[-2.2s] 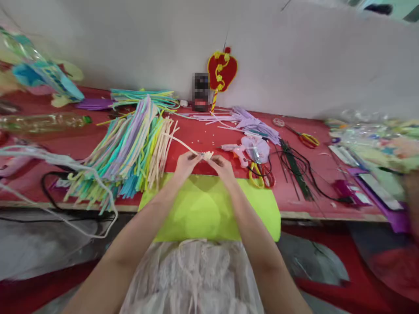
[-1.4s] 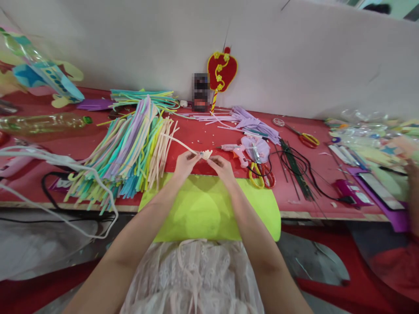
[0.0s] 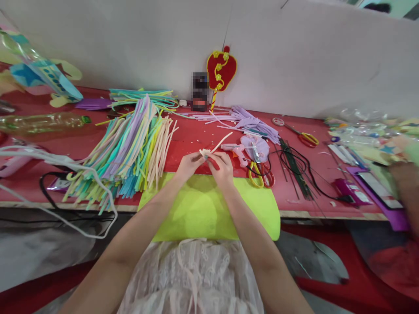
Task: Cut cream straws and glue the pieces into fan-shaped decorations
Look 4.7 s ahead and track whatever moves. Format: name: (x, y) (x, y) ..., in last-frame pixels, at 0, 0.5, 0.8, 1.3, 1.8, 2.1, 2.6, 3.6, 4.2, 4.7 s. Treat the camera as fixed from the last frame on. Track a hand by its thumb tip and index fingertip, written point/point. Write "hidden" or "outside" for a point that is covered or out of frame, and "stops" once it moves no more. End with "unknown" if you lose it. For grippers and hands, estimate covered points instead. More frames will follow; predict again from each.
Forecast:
left hand: (207, 157)/(208, 154) (205, 157)/(205, 155) (207, 158)/(206, 158) (207, 159)/(206, 160) stops
right hand: (210, 161)/(207, 155) (217, 154)/(215, 153) (216, 155)/(213, 157) (211, 158)/(210, 157) (211, 158)/(211, 158) (212, 157)/(211, 157) (212, 157)/(211, 157) (213, 156)/(211, 158) stops

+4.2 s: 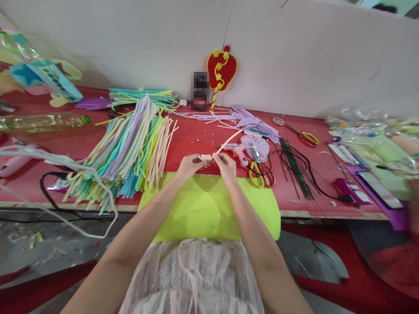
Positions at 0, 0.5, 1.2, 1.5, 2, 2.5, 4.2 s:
folded cream pipe cleaner fan: (206, 158) (205, 156) (203, 154) (201, 153) (201, 154) (201, 153) (198, 140)
large scissors with yellow and red handles: (259, 173) (259, 173) (259, 173) (259, 173) (259, 166) (285, 152) (226, 164)
left hand: (209, 162)/(206, 162) (207, 160)/(205, 162) (205, 159)/(205, 159) (204, 158)/(204, 158) (204, 158)/(204, 157) (203, 158)/(204, 158) (202, 142)/(202, 145)
right hand: (215, 155)/(213, 157) (216, 155)/(214, 156) (257, 158)/(257, 158) (254, 167)/(262, 163) (257, 170)/(268, 159) (268, 162)/(284, 155) (220, 174)/(221, 170)

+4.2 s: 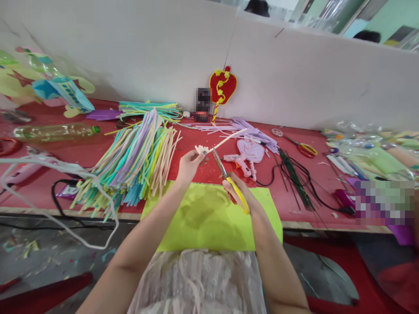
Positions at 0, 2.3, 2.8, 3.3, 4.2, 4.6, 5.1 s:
folded cream pipe cleaner fan: (202, 151) (209, 157) (208, 156) (201, 154) (203, 158) stops
large scissors with yellow and red handles: (228, 179) hidden hidden (235, 174) (242, 183) (246, 187) (252, 193)
left hand: (205, 153)/(205, 156) (214, 160)/(213, 160) (213, 160)/(213, 161) (205, 158)/(205, 157) (204, 163)/(204, 162) stops

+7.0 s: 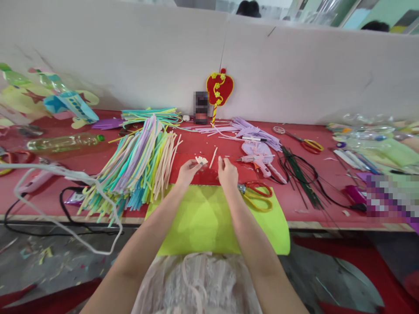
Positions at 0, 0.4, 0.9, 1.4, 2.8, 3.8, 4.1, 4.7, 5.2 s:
folded cream pipe cleaner fan: (202, 160) (203, 161) (203, 164) (202, 165) (202, 170) stops
cream pipe cleaner length: (213, 157) (213, 157) (213, 157) (213, 157) (209, 156) (227, 141) (224, 143) (215, 147) (221, 157)
right hand: (219, 160)/(219, 165) (214, 160)/(210, 165) (208, 164)/(206, 166) (207, 165)/(206, 167) (215, 167)/(215, 167) (218, 157)/(216, 156) (215, 159)/(213, 157) (213, 159)/(209, 160) (213, 159)/(213, 162)

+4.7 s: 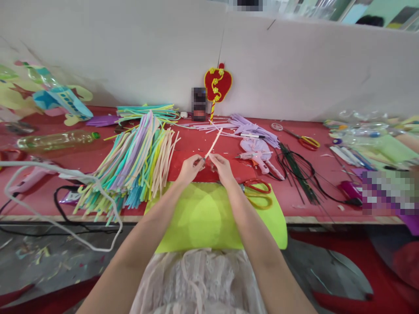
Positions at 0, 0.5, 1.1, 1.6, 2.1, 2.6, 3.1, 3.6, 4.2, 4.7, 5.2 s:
cream pipe cleaner length: (214, 143) (221, 154) (220, 154) (221, 151) (215, 147) (216, 147) (219, 152) (219, 153) (218, 150) (218, 151) (210, 148)

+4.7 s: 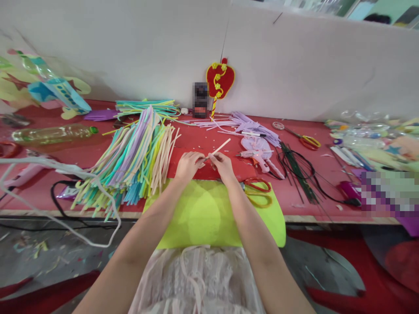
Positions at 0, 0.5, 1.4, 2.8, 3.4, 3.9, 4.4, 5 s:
cream pipe cleaner length: (219, 148) (211, 145) (213, 144) (209, 145) (210, 144) (217, 146) (225, 147) (225, 147)
left hand: (204, 160)/(204, 159) (206, 164)/(207, 163) (204, 164)/(207, 165) (208, 165)/(209, 166) (208, 165)/(209, 163) (202, 158)/(204, 156) (195, 164)/(193, 161) (196, 164)/(194, 162)
right hand: (211, 155)/(211, 160) (209, 156)/(209, 160) (210, 155)/(210, 161) (210, 157)/(210, 162) (211, 155)/(211, 161) (216, 153)/(214, 158) (221, 150)/(220, 152) (221, 151)/(220, 153)

